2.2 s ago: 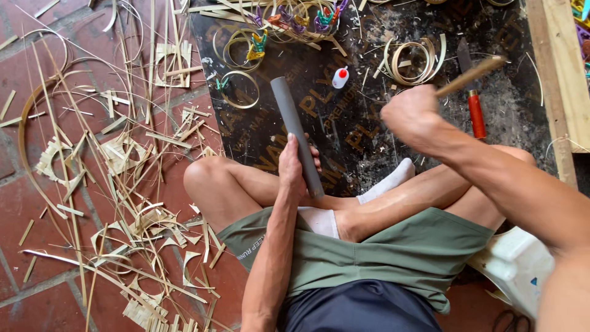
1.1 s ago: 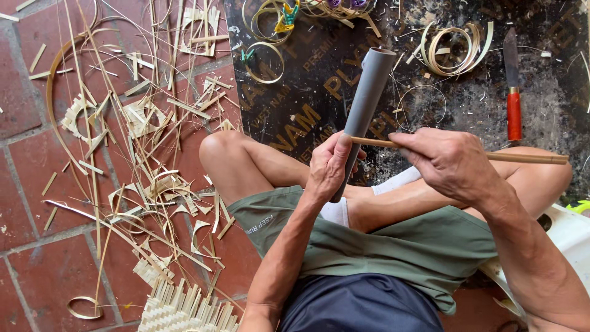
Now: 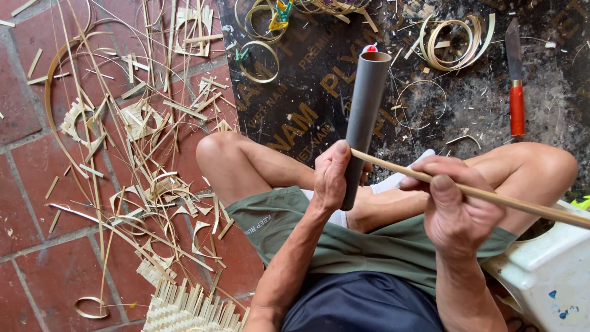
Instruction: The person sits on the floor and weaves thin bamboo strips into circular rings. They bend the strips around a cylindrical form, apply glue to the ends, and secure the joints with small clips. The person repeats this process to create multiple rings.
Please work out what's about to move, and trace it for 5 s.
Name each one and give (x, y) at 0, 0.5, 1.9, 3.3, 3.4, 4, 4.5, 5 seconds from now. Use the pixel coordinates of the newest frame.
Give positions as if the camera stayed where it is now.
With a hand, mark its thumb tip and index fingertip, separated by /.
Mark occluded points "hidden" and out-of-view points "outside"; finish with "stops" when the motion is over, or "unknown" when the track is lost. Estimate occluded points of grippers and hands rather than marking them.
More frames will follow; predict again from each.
gray plastic pipe: (362, 127) (400, 189) (387, 177) (310, 138) (311, 143) (312, 143) (349, 179) (359, 210)
long bamboo strip: (470, 191) (410, 225) (388, 193) (325, 135) (328, 138) (332, 139) (350, 177) (357, 210)
left hand: (341, 144)/(360, 159) (365, 196)/(399, 235) (354, 173)/(407, 198) (316, 148)/(314, 117) (317, 151)/(316, 121) (319, 153)/(318, 123) (329, 178)/(348, 187) (348, 207)/(381, 227)
right hand: (443, 178)/(430, 170) (477, 193)/(462, 188) (458, 177)/(434, 171) (340, 141)/(338, 157) (341, 143)/(342, 161) (352, 152)/(353, 160) (373, 173)/(375, 178) (367, 201)/(350, 152)

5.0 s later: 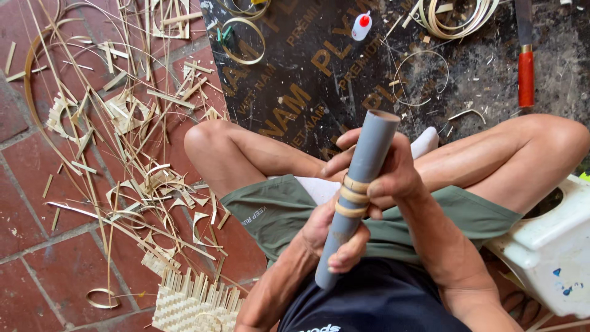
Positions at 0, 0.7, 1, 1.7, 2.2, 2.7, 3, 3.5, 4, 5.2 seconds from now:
gray plastic pipe: (356, 196) (343, 226) (334, 228) (323, 232) (308, 161) (349, 130) (303, 117) (171, 159) (183, 158) (179, 158)
long bamboo strip: (353, 196) (338, 260) (333, 260) (337, 210) (338, 184) (386, 125) (493, 2) outside (475, 15) (475, 15)
left hand: (345, 192)/(379, 213) (280, 273)/(283, 306) (289, 285)/(306, 299) (301, 251)/(307, 270) (293, 158)/(326, 180) (317, 125)/(350, 148) (280, 115)/(312, 128) (171, 154)/(176, 163) (191, 153)/(173, 153) (264, 100)/(259, 95)
right hand: (362, 188)/(343, 137) (335, 272)/(313, 218) (328, 276)/(303, 223) (346, 285)/(297, 241) (354, 162)/(350, 110) (385, 160)/(383, 153) (429, 41)/(434, 51) (438, 39)/(447, 36) (422, 32)/(422, 32) outside

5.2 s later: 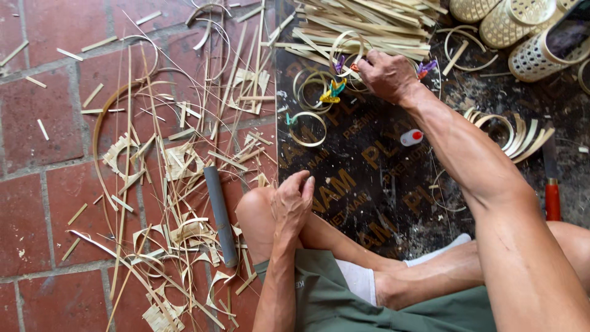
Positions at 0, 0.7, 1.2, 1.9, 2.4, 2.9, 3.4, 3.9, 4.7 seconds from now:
bamboo strip ring: (348, 50) (359, 161) (350, 169) (343, 154) (378, 196) (417, 241) (403, 230) (392, 267) (401, 306)
orange clip: (356, 67) (354, 184) (363, 185) (393, 188) (412, 210) stops
bamboo rings with purple and yellow clips: (350, 74) (363, 215) (371, 209) stops
left hand: (311, 176)/(306, 170) (348, 188)/(327, 165) (347, 184)/(350, 174) (349, 191)/(350, 186) (374, 214)/(381, 217) (388, 236)/(395, 223) (332, 221)/(339, 204) (355, 259)/(358, 241) (395, 326)/(393, 309)
right hand: (358, 67)/(363, 61) (358, 185)/(359, 179) (370, 184)/(361, 181) (398, 174)/(400, 185) (417, 196)/(418, 187) (416, 223)/(414, 218) (442, 208)/(428, 192) (423, 272)/(421, 254) (419, 321)/(416, 301)

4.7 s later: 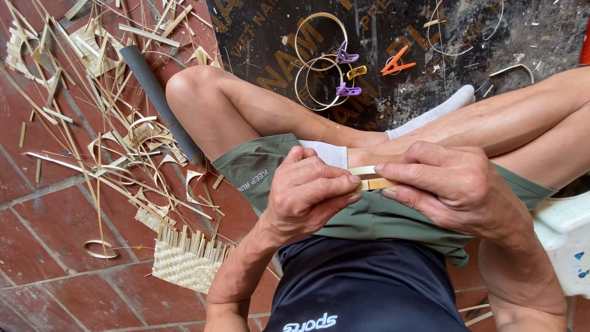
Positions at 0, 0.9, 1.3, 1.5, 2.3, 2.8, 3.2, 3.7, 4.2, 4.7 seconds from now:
bamboo strip ring: (367, 178) (372, 188) (375, 189) (371, 176) (366, 146) (342, 144) (333, 152) (328, 150) (316, 139) (331, 91)
glue bottle with red cap: outside outside outside outside outside outside outside outside outside (437, 56)
left hand: (360, 199)/(355, 181) (365, 207)/(360, 191) (367, 208)/(360, 191) (367, 203)/(364, 191) (363, 159)/(353, 147) (343, 169)/(325, 167) (339, 184)/(329, 172) (333, 182)/(333, 168) (323, 159)/(319, 145) (344, 122)/(336, 98)
right hand: (388, 190)/(385, 170) (386, 202)/(388, 181) (390, 208)/(387, 182) (393, 202)/(381, 168) (378, 152)/(359, 131) (359, 145)/(354, 115) (342, 178)/(343, 138) (337, 175)/(337, 130) outside (419, 77)/(450, 27)

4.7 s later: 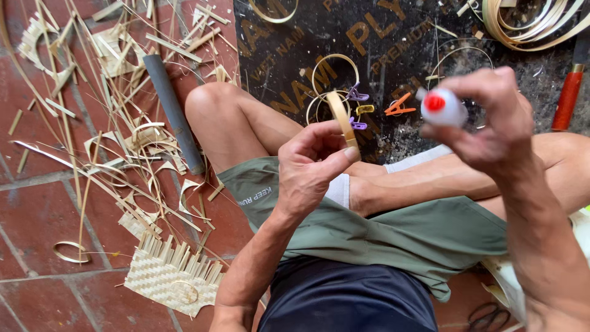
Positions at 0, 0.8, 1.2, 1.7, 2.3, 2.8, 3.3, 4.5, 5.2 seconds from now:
bamboo strip ring: (342, 124) (373, 131) (375, 132) (375, 132) (350, 117) (331, 113) (355, 124) (378, 187) (413, 208)
orange clip: (399, 106) (399, 106) (399, 106) (399, 106) (399, 106) (399, 106) (394, 139) (404, 167) (401, 149)
glue bottle with red cap: (442, 108) (452, 160) (451, 160) (454, 155) (425, 20) (414, 22) stops
left hand: (351, 153)/(346, 130) (382, 164)/(381, 139) (385, 164)/(384, 138) (382, 164)/(382, 140) (354, 141)/(354, 117) (338, 137)/(337, 115) (359, 153)/(364, 132) (374, 179)/(385, 147) (397, 176)/(403, 160)
right hand: (421, 122)/(452, 85) (454, 176)/(450, 136) (460, 181)/(450, 135) (464, 175)/(459, 128) (412, 33)/(427, 14) (408, 85)/(416, 61) (415, 150)/(402, 131) (427, 158)/(398, 162) (428, 127)/(403, 130)

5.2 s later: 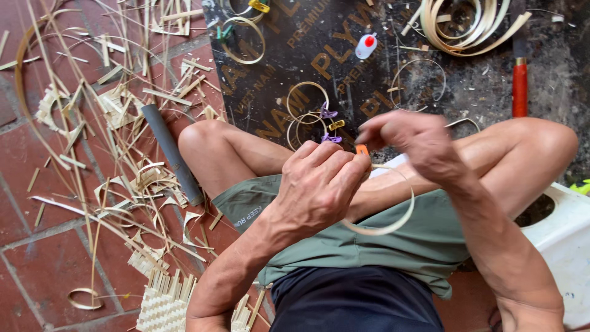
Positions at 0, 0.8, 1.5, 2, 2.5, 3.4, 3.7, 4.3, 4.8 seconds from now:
bamboo strip ring: (378, 199) (351, 184) (332, 139) (308, 93) (300, 2) stops
orange clip: (362, 150) (340, 138) (323, 118) (304, 93) hidden hidden outside stops
bamboo rings with purple and yellow clips: (312, 116) (312, 116) (312, 116) (312, 116) (314, 118) outside outside outside outside
left hand: (364, 175)/(365, 159) (341, 165)/(343, 144) (313, 118)/(310, 111) (295, 101)/(301, 98) (318, 129)/(318, 123) outside outside outside (309, 124)/(313, 118)
right hand: (386, 130)/(369, 136) (361, 158)/(376, 169) (352, 117)/(357, 87) (320, 93)/(321, 88) outside (425, 98)/(428, 91) (421, 99)/(423, 92) (411, 95)/(411, 90) (421, 82)/(417, 88)

